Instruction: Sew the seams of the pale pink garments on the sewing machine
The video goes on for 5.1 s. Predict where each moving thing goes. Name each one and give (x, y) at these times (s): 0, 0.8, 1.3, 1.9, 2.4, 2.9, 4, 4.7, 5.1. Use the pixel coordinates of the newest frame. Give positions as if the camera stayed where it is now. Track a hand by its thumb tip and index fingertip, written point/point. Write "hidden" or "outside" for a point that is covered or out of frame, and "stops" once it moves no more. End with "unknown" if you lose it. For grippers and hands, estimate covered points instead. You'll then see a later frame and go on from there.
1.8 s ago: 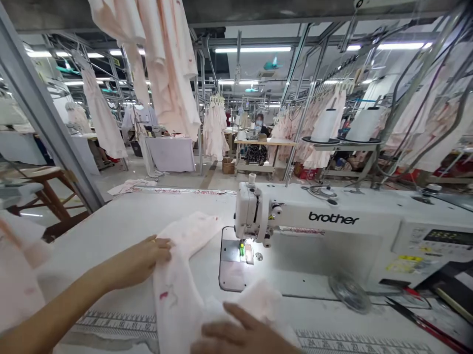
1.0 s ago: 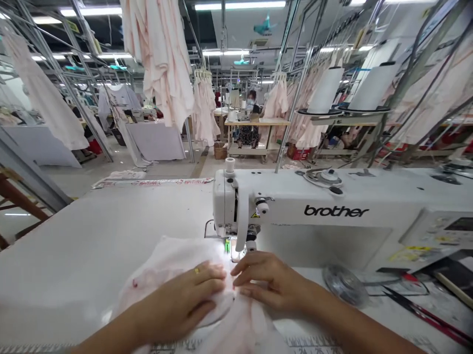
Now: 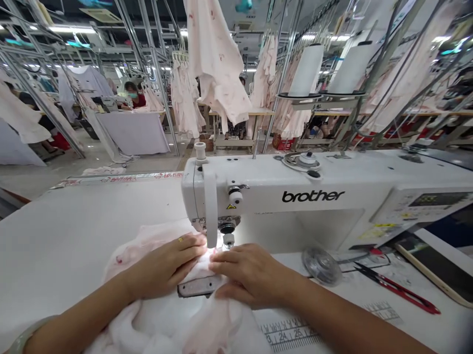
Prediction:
small pale pink ruffled garment piece: (177, 300) (182, 303) (178, 303) (174, 308) (182, 293) (170, 298) (124, 303) (130, 313) (124, 300)
left hand: (193, 260)/(210, 253) (192, 257)/(207, 261) (200, 262)/(204, 255) (199, 257)/(201, 265) (194, 270)/(213, 268) (193, 252)/(210, 243) (162, 238)/(170, 228) (198, 272)/(196, 274) (188, 283)/(209, 270)
right hand: (216, 296)/(210, 270) (219, 271)/(216, 259) (209, 265)/(213, 262) (213, 259)/(215, 264) (214, 288)/(212, 266) (215, 276)/(213, 252) (208, 320)/(197, 297) (210, 323)/(205, 305) (216, 303)/(210, 292)

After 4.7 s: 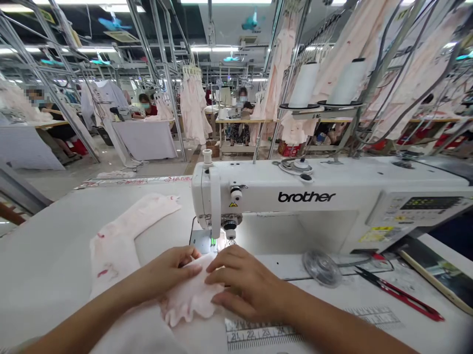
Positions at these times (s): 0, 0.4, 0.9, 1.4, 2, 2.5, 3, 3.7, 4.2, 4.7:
small pale pink ruffled garment piece: (144, 295) (139, 285) (146, 263) (147, 262) (146, 255) (148, 253) (152, 252) (150, 250) (159, 257) (165, 288)
left hand: (203, 266)/(200, 269) (194, 276)/(212, 266) (193, 262)/(217, 253) (192, 260)/(215, 251) (195, 251)/(212, 246) (200, 253)/(216, 253) (198, 259)/(217, 254) (190, 251)/(213, 243) unknown
right hand: (213, 307)/(208, 293) (219, 294)/(213, 284) (218, 271)/(213, 263) (218, 268)/(213, 262) (220, 268)/(216, 262) (224, 256)/(222, 250) (219, 268)/(217, 253) (221, 264)/(219, 253) (219, 266)/(217, 258) (197, 324)/(188, 294)

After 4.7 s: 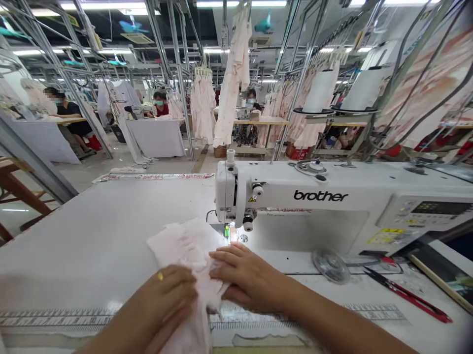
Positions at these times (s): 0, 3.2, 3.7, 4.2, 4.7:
large pale pink printed garment: hidden (14, 343) (51, 291) (73, 286) (106, 290)
left hand: (184, 308)/(200, 298) (148, 216)/(155, 204) (172, 312)/(197, 273) (169, 300)/(176, 303) unknown
right hand: (218, 303)/(209, 278) (187, 319)/(193, 304) (206, 258)/(202, 259) (207, 249)/(201, 253) (120, 352)/(133, 299)

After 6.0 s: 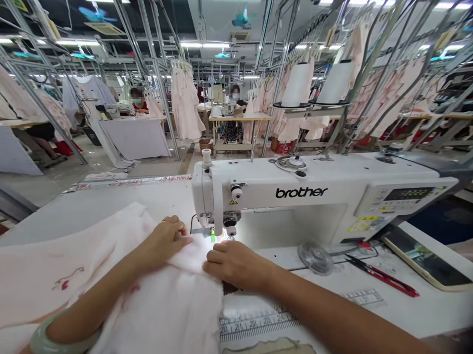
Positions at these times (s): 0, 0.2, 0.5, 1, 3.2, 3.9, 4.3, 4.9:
large pale pink printed garment: (122, 285) (123, 283) (133, 273) (131, 265) (137, 265) (133, 269) (138, 265) (143, 267)
left hand: (189, 238)/(184, 240) (193, 236)/(191, 239) (206, 239)/(202, 241) (203, 246)/(201, 254) (204, 235)/(199, 244) (191, 286)/(192, 292) (187, 266)/(189, 266) (199, 295)/(220, 285)
right hand: (212, 266)/(211, 271) (217, 273)/(212, 279) (217, 265)/(215, 265) (217, 274)/(213, 279) (221, 255)/(220, 256) (221, 290)/(233, 279) (210, 337)/(210, 328) (218, 324)/(215, 329)

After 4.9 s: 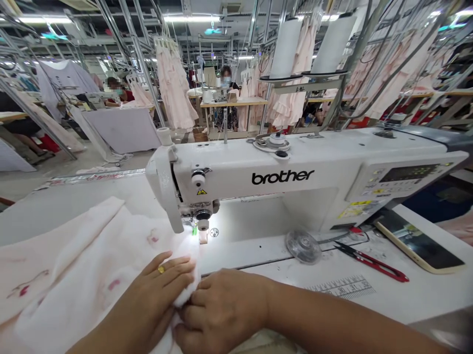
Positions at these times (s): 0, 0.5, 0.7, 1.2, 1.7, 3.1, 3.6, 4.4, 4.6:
large pale pink printed garment: (100, 270) (88, 270) (88, 267) (93, 265) (95, 266) (101, 261) (94, 265) (100, 265) (93, 269)
left hand: (170, 295)/(196, 282) (177, 256)/(194, 255) (176, 251)/(195, 247) (141, 273)/(165, 262) (178, 257)/(183, 248) (171, 277)/(190, 277) (175, 260)/(193, 261) (170, 266)/(193, 262) (176, 268)/(192, 263)
right hand: (189, 326)/(187, 330) (189, 283)/(191, 284) (188, 306)/(194, 305) (196, 316)/(203, 312) (180, 303)/(196, 291) (204, 291)/(213, 291) (201, 285)/(209, 277) (206, 278)/(214, 277) (198, 262)/(191, 257)

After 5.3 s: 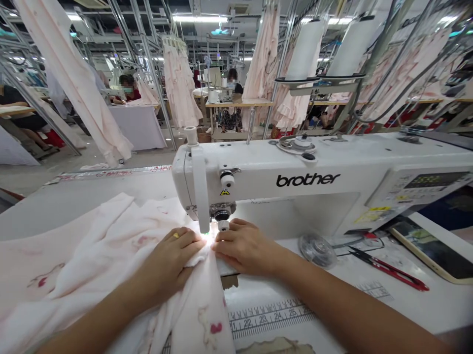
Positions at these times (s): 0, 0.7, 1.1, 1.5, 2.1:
large pale pink printed garment: (111, 267) (127, 268) (128, 269) (122, 269) (114, 270)
left hand: (194, 255)/(208, 251) (197, 245)/(195, 254) (199, 251)/(207, 253) (199, 252)/(209, 253) (203, 262)/(212, 257)
right hand: (217, 254)/(216, 254) (220, 270)/(221, 272) (219, 270)/(222, 271) (218, 270)/(218, 269) (216, 252)/(215, 249)

